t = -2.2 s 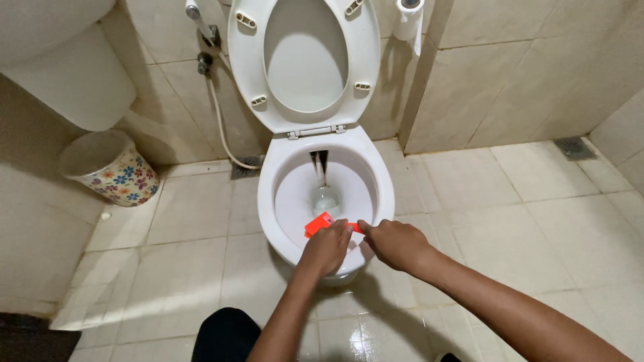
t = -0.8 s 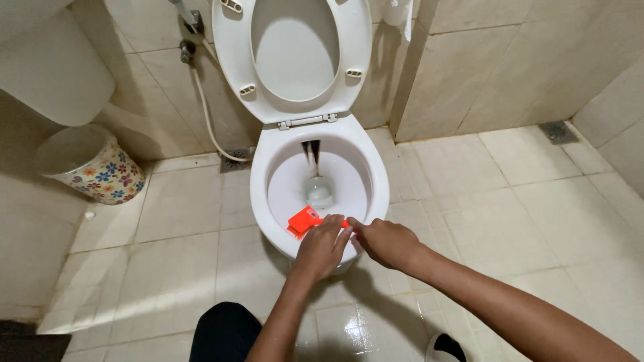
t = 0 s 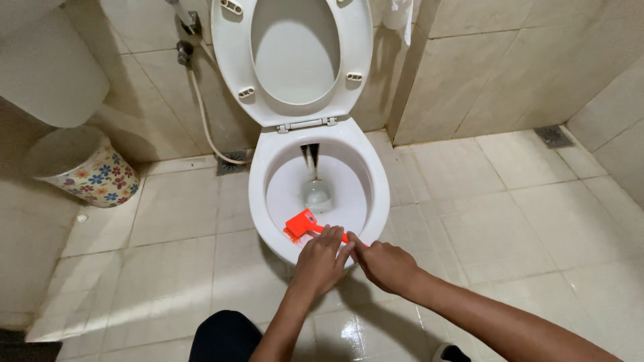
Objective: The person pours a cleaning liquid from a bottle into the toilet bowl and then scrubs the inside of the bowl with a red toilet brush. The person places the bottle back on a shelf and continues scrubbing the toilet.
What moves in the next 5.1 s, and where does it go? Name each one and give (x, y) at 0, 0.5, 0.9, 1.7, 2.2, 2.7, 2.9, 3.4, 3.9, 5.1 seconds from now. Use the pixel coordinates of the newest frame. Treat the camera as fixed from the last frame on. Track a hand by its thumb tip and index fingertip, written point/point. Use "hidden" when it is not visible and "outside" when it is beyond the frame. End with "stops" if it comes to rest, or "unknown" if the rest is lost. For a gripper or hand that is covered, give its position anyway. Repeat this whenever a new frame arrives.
red toilet brush: (333, 233) (326, 219) (326, 197) (332, 193) (330, 192) (327, 194) (324, 191) (325, 180) (343, 192) (345, 187)
left hand: (350, 244)/(339, 230) (331, 226)/(330, 216) (337, 207)/(332, 195) (346, 202)/(337, 189) (346, 204)/(335, 188) (337, 203)/(326, 190) (333, 199)/(324, 187) (334, 189)/(325, 177) (356, 202)/(341, 187) (357, 200)/(344, 185)
right hand: (357, 254)/(349, 233) (345, 233)/(340, 217) (347, 208)/(344, 199) (357, 202)/(352, 196) (358, 200)/(353, 193) (348, 199)/(343, 193) (345, 196)/(340, 189) (344, 189)/(342, 182) (368, 195)/(357, 184) (368, 196)/(360, 185)

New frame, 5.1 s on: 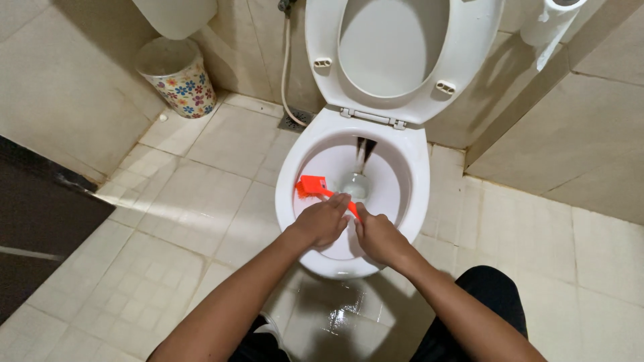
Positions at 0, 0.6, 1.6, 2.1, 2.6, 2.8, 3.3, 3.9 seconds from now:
left hand: (348, 218)/(345, 196) (345, 225)/(345, 199) (349, 221)/(345, 201) (347, 214)/(343, 193) (350, 226)/(344, 201) (337, 213)/(335, 189) (346, 221)/(342, 203) (338, 207)/(337, 189)
right hand: (357, 222)/(358, 206) (359, 226)/(359, 210) (362, 226)/(360, 208) (356, 221)/(355, 203) (357, 227)/(357, 212) (341, 214)/(347, 204) (353, 224)/(355, 214) (342, 211)/(350, 202)

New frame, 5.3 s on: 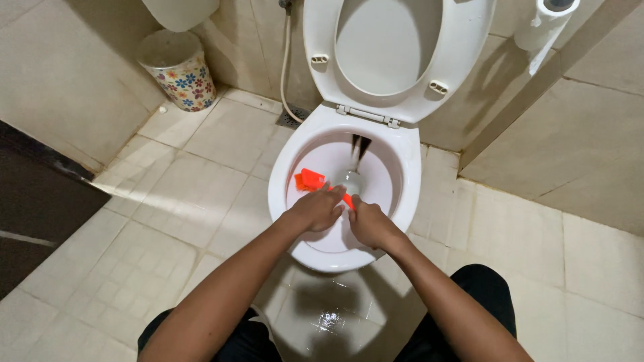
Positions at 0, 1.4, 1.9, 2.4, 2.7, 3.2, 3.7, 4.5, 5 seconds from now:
red toilet brush: (339, 193) (344, 205) (341, 207) (337, 196) (350, 208) (351, 206) (341, 193) (339, 196) (342, 199)
left hand: (341, 209)/(342, 188) (349, 219)/(346, 198) (349, 222)/(345, 200) (342, 213)/(340, 190) (357, 224)/(354, 200) (356, 222)/(353, 200) (347, 208)/(343, 185) (345, 207)/(342, 190) (347, 213)/(343, 192)
right hand: (352, 212)/(355, 202) (364, 223)/(358, 204) (364, 224)/(357, 205) (356, 214)/(352, 196) (376, 226)/(367, 204) (374, 224)/(367, 204) (363, 211)/(358, 192) (360, 214)/(356, 195) (361, 220)/(356, 201)

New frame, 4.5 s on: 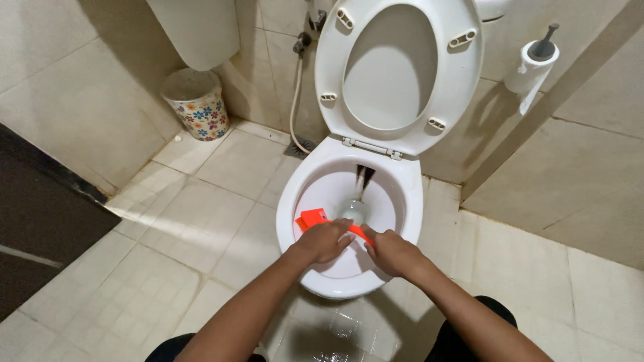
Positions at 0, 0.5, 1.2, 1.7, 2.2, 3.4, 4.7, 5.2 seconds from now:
red toilet brush: (346, 227) (349, 230) (349, 233) (367, 245) (345, 222) (353, 253) (336, 205) (346, 236)
left hand: (352, 238)/(349, 222) (354, 244)/(350, 223) (355, 248)/(349, 225) (370, 267)/(368, 238) (353, 239)/(346, 214) (357, 267)/(353, 246) (340, 219)/(339, 203) (345, 246)/(346, 235)
right hand: (367, 245)/(363, 226) (368, 251)/(363, 232) (369, 251)/(363, 232) (391, 262)/(382, 241) (362, 243)/(360, 223) (376, 271)/(368, 248) (346, 225)/(350, 209) (363, 254)/(359, 236)

